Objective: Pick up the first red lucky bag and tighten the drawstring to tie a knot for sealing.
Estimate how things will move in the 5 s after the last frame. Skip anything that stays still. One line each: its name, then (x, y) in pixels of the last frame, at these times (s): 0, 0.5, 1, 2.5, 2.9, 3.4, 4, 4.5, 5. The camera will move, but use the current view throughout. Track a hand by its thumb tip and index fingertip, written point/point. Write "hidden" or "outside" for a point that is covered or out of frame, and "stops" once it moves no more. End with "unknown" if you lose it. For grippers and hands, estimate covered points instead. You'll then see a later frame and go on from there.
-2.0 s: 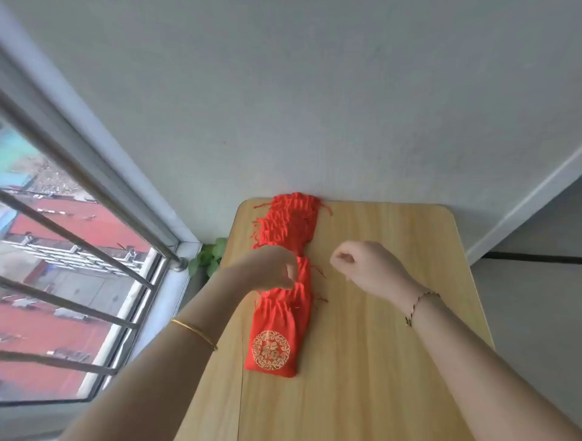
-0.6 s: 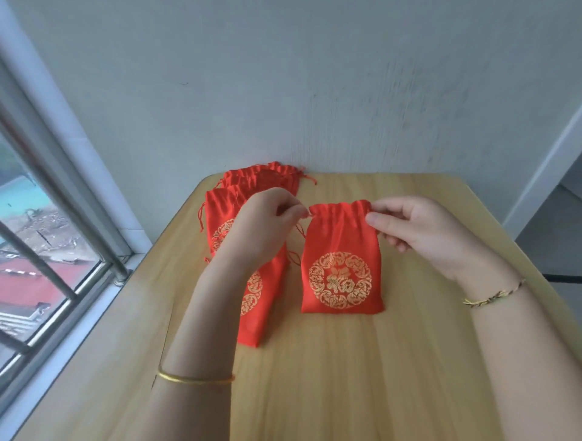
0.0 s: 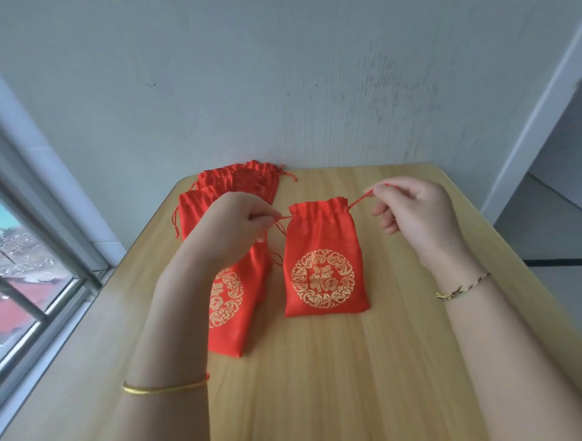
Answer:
red drawstring bag with gold emblem: (323, 260) (323, 250) (311, 223) (320, 263) (308, 246) (315, 243) (334, 252) (332, 245) (317, 243)
left hand: (266, 214)/(282, 212) (255, 210)/(267, 205) (220, 171)/(233, 197) (313, 169)/(325, 167) (316, 190)/(322, 174) (307, 183)/(322, 153) (324, 185)/(340, 170) (298, 179)/(313, 195) (298, 154)/(314, 177)
right hand: (377, 185)/(363, 190) (368, 183)/(367, 184) (396, 177)/(394, 185) (349, 153)/(347, 181) (339, 170)/(321, 176) (326, 184)/(316, 177) (343, 174)/(342, 183) (364, 164)/(362, 180) (367, 194)/(367, 204)

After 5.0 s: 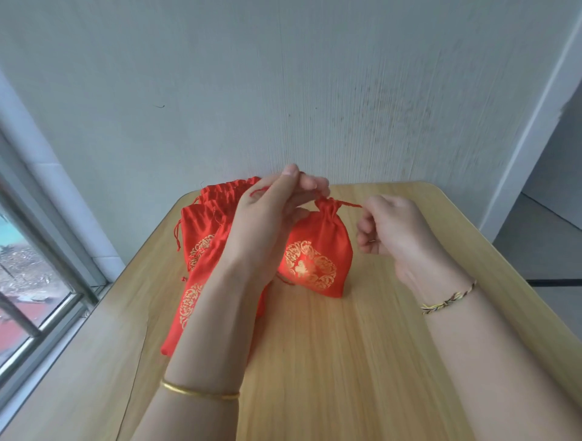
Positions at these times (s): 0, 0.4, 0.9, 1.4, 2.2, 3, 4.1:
red drawstring bag with gold emblem: (317, 252) (329, 277) (325, 284) (323, 277) (322, 270) (335, 257) (340, 257)
left hand: (299, 168)/(314, 190) (339, 202)/(343, 212) (325, 192)/(332, 205) (313, 193)/(316, 198) (317, 219)/(308, 174) (332, 201)/(329, 193) (319, 209)/(331, 211)
right hand: (366, 208)/(366, 217) (343, 168)/(345, 190) (352, 159)/(332, 180) (312, 215)/(325, 206) (321, 205)/(320, 213) (331, 198)/(342, 208) (348, 252)/(344, 243)

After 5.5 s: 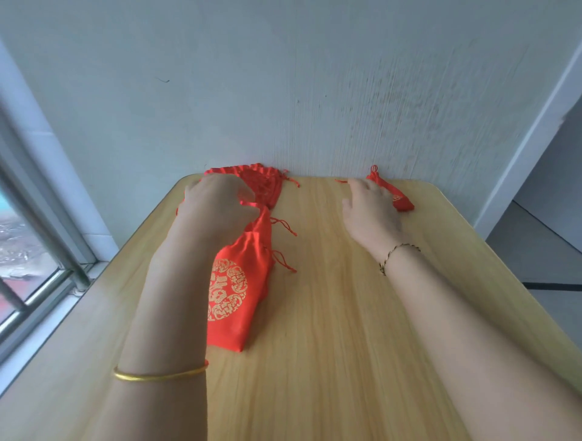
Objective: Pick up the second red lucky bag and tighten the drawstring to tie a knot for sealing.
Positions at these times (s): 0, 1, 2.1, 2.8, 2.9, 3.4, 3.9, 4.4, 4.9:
red drawstring bag with gold emblem: (232, 287) (313, 244) (309, 237) (314, 218) (312, 228) (330, 249) (325, 251) (313, 263) (310, 255)
left hand: (253, 207)/(256, 195) (292, 202)/(286, 209) (258, 164)/(267, 194) (245, 132)/(263, 156) (269, 126)/(292, 145) (347, 179)/(356, 193) (311, 163)/(324, 166) (316, 180)/(335, 160) (320, 178)/(338, 168)
right hand: (351, 195)/(353, 180) (340, 218)/(335, 218) (371, 176)/(368, 192) (409, 158)/(397, 164) (402, 139)/(387, 153) (362, 127)/(347, 158) (337, 165)/(343, 181) (336, 174)/(324, 186) (335, 179)/(333, 188)

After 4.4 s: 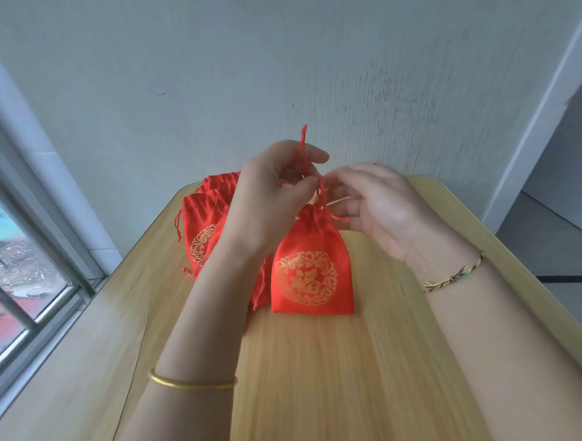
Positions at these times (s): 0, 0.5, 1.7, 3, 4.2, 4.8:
red drawstring bag with gold emblem: (312, 266) (308, 256) (315, 233) (311, 231) (320, 226) (315, 220)
left hand: (310, 180)/(327, 159) (315, 178)/(332, 166) (311, 172)/(317, 181) (307, 187)/(312, 192) (310, 185)/(309, 189) (292, 181)/(297, 199)
right hand: (331, 173)/(319, 186) (330, 178)/(328, 187) (350, 165)/(349, 183) (303, 206)/(313, 196) (325, 193)/(329, 194) (329, 197)/(339, 182)

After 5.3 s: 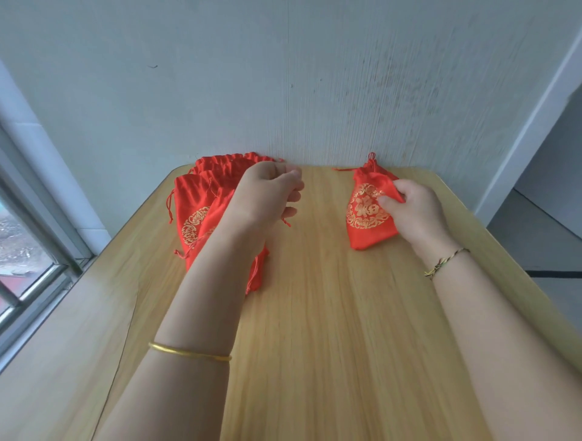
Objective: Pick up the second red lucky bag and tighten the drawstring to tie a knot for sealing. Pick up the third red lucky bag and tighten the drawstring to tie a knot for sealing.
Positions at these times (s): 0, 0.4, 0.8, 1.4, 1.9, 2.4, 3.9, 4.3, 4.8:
red drawstring bag with gold emblem: (371, 207) (376, 188) stops
small plain red drawstring bag: hidden (237, 293) (237, 293) (237, 293) (267, 260) (307, 227) (313, 226) (316, 206) (313, 247)
left hand: (296, 171)/(304, 172) (284, 173)/(293, 169) (274, 169)/(284, 165) (225, 200)/(233, 203) (272, 178)/(280, 208) (297, 204)/(301, 200) (231, 164)/(238, 179) (218, 135)/(232, 154) (345, 188)/(347, 198)
right hand: (373, 197)/(373, 198) (395, 178)/(410, 168) (374, 193)/(381, 177) (255, 217)/(255, 222) (278, 234)/(282, 229) (338, 209)/(338, 211) (387, 183)/(396, 189) (406, 168)/(405, 175) (344, 135)/(340, 159)

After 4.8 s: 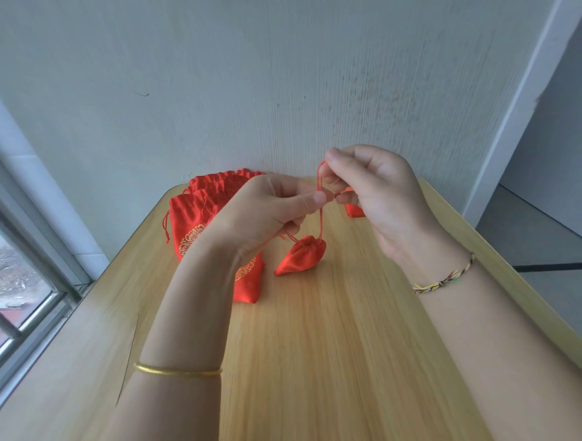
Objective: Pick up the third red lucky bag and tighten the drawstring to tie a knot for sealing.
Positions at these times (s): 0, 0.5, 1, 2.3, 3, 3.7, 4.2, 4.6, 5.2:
small plain red drawstring bag: (302, 256) (300, 250) (305, 251) (314, 234) (303, 253) (311, 249) (310, 249) (304, 253) (312, 244)
left hand: (329, 199)/(333, 207) (314, 186)/(323, 194) (310, 202)/(316, 190) (259, 189)/(268, 206) (306, 202)/(306, 211) (300, 198)/(301, 202) (292, 204)/(295, 209) (278, 192)/(277, 181) (313, 208)/(319, 201)
right hand: (325, 150)/(323, 171) (317, 182)/(310, 198) (325, 191)/(314, 203) (349, 194)/(351, 200) (332, 181)/(331, 192) (315, 211)/(320, 202) (299, 215)/(299, 209) (303, 209)/(302, 214) (319, 200)/(318, 207)

